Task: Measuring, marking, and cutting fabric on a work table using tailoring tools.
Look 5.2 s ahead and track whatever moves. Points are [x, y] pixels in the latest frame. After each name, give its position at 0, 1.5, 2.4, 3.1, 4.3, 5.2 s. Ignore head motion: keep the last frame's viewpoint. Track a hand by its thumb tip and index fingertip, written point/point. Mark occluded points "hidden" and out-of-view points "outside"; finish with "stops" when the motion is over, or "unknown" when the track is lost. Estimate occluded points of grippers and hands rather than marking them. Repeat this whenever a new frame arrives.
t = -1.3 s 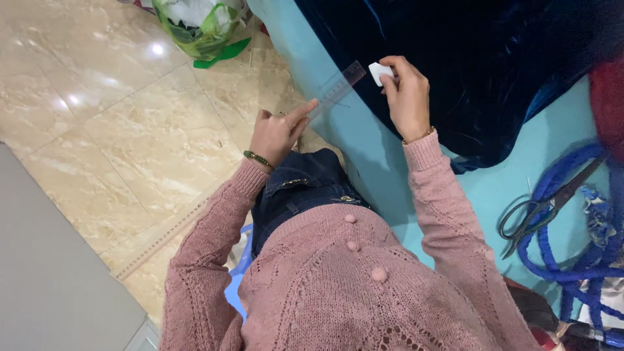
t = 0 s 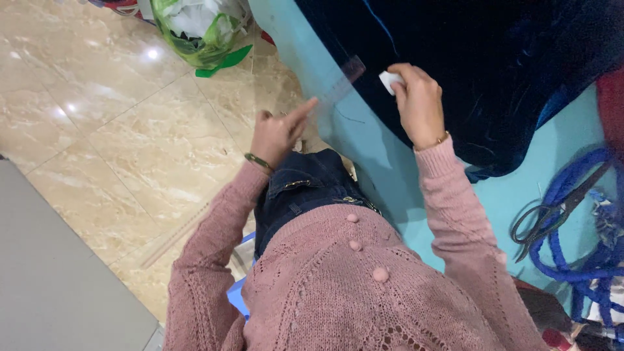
long clear plastic ruler: [250, 165] [233, 133] [261, 166] [231, 158] [198, 126] [184, 127]
white tailor's chalk: [390, 82] [355, 70] [370, 53] [371, 57] [357, 33] [339, 17]
left hand: [306, 119]/[315, 100] [266, 102]/[270, 81] [292, 120]/[295, 98] [299, 106]/[306, 87] [271, 73]/[280, 52] [270, 69]/[277, 50]
right hand: [395, 82]/[389, 70] [362, 60]/[362, 63] [377, 42]/[376, 44] [373, 59]/[376, 43] [359, 40]/[356, 22] [343, 20]/[339, 6]

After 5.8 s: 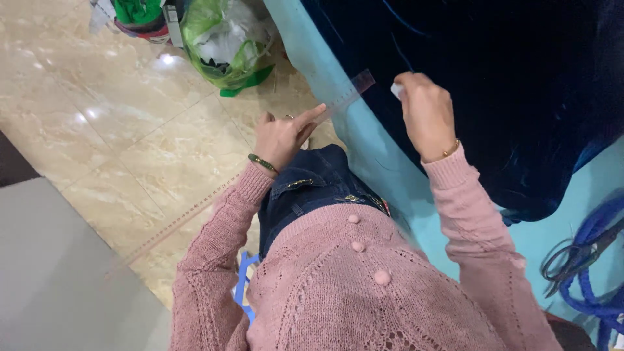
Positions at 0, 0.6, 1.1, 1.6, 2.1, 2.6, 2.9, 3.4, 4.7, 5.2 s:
long clear plastic ruler: [237, 177] [220, 143] [215, 148] [210, 133] [201, 118] [196, 124] [187, 132] [190, 103] [151, 93] [162, 77]
white tailor's chalk: [397, 90] [369, 54] [356, 41] [371, 52] [346, 30] [342, 20] [329, 5] [344, 10] outside outside
left hand: [312, 126]/[322, 108] [291, 97]/[299, 77] [291, 96]/[299, 77] [284, 87]/[292, 67] [268, 72]/[276, 51] [271, 70]/[277, 50] [272, 70]/[279, 51] [258, 51]/[264, 30] [247, 29]/[255, 15] [233, 15]/outside
right hand: [402, 92]/[394, 84] [373, 56]/[368, 42] [362, 44]/[355, 31] [376, 53]/[369, 40] [352, 33]/[345, 19] [348, 23]/[341, 7] [339, 13]/outside [348, 12]/outside outside outside

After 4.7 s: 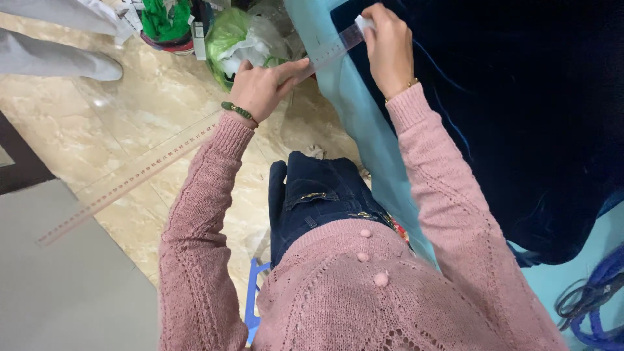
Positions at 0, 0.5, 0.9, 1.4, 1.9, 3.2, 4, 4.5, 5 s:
long clear plastic ruler: [203, 135] [215, 120] [208, 111] [206, 109] [201, 107] [201, 119] [330, 160] [343, 199] [475, 245]
white tailor's chalk: [364, 24] [381, 43] [374, 2] [374, 3] [373, 3] [393, 88] [437, 230] [529, 289] [534, 294]
left hand: [298, 76]/[305, 62] [286, 64]/[297, 44] [283, 57]/[295, 41] [279, 57]/[292, 41] [277, 57]/[290, 40] [283, 58]/[293, 39] [345, 143]/[356, 123] [341, 191]/[339, 182] unknown
right hand: [373, 31]/[364, 21] [387, 40]/[392, 40] outside/[384, 1] outside/[384, 1] outside/[382, 1] [396, 85]/[406, 87] [437, 232]/[443, 231] [529, 287]/[534, 289] [508, 340]/[502, 300]

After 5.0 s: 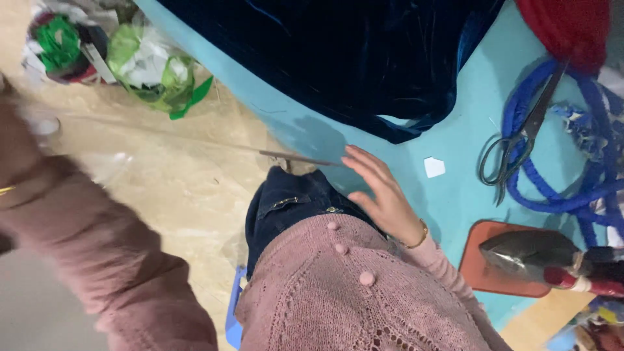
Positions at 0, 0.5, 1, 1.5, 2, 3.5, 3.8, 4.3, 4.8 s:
long clear plastic ruler: [316, 120] [460, 135] [493, 122] stops
large dark tailor's scissors: [527, 132] [527, 132] [527, 131] [540, 127] [556, 133] [427, 131] [424, 130] [425, 132] [418, 129]
right hand: [353, 194]/[345, 158] [442, 158]/[452, 156] [506, 169]/[531, 156] [511, 161]/[541, 156] [544, 191]/[547, 167] [448, 147]/[428, 128] [447, 147]/[429, 128] [441, 144]/[418, 138] [435, 141]/[409, 139]

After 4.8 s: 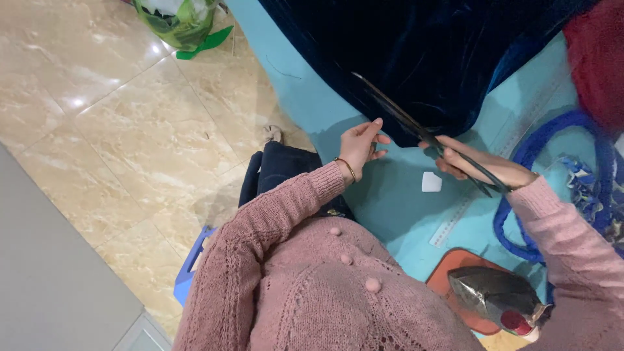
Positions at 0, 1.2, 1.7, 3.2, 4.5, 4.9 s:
large dark tailor's scissors: [427, 137] [384, 96] [375, 88] [323, 32] outside outside
left hand: [380, 120]/[386, 127] [384, 122]/[386, 128] [383, 125]/[387, 133] [294, 39]/outside [277, 45]/[280, 2] [275, 47]/[278, 4]
right hand: [441, 153]/[414, 145] [391, 105]/[394, 104] [381, 96]/[386, 96] [328, 36]/[334, 51] outside/[305, 13] outside

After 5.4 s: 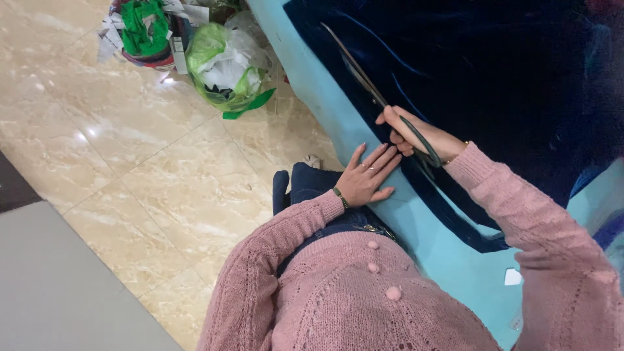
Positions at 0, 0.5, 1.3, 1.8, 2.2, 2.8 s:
large dark tailor's scissors: [380, 100] [376, 96] [356, 76] [347, 65] [346, 65] [342, 68]
right hand: [386, 108]/[379, 125] [378, 101]/[375, 121] [359, 78]/[359, 103] [347, 71]/[350, 95] [347, 71]/[350, 95] [344, 75]/[345, 100]

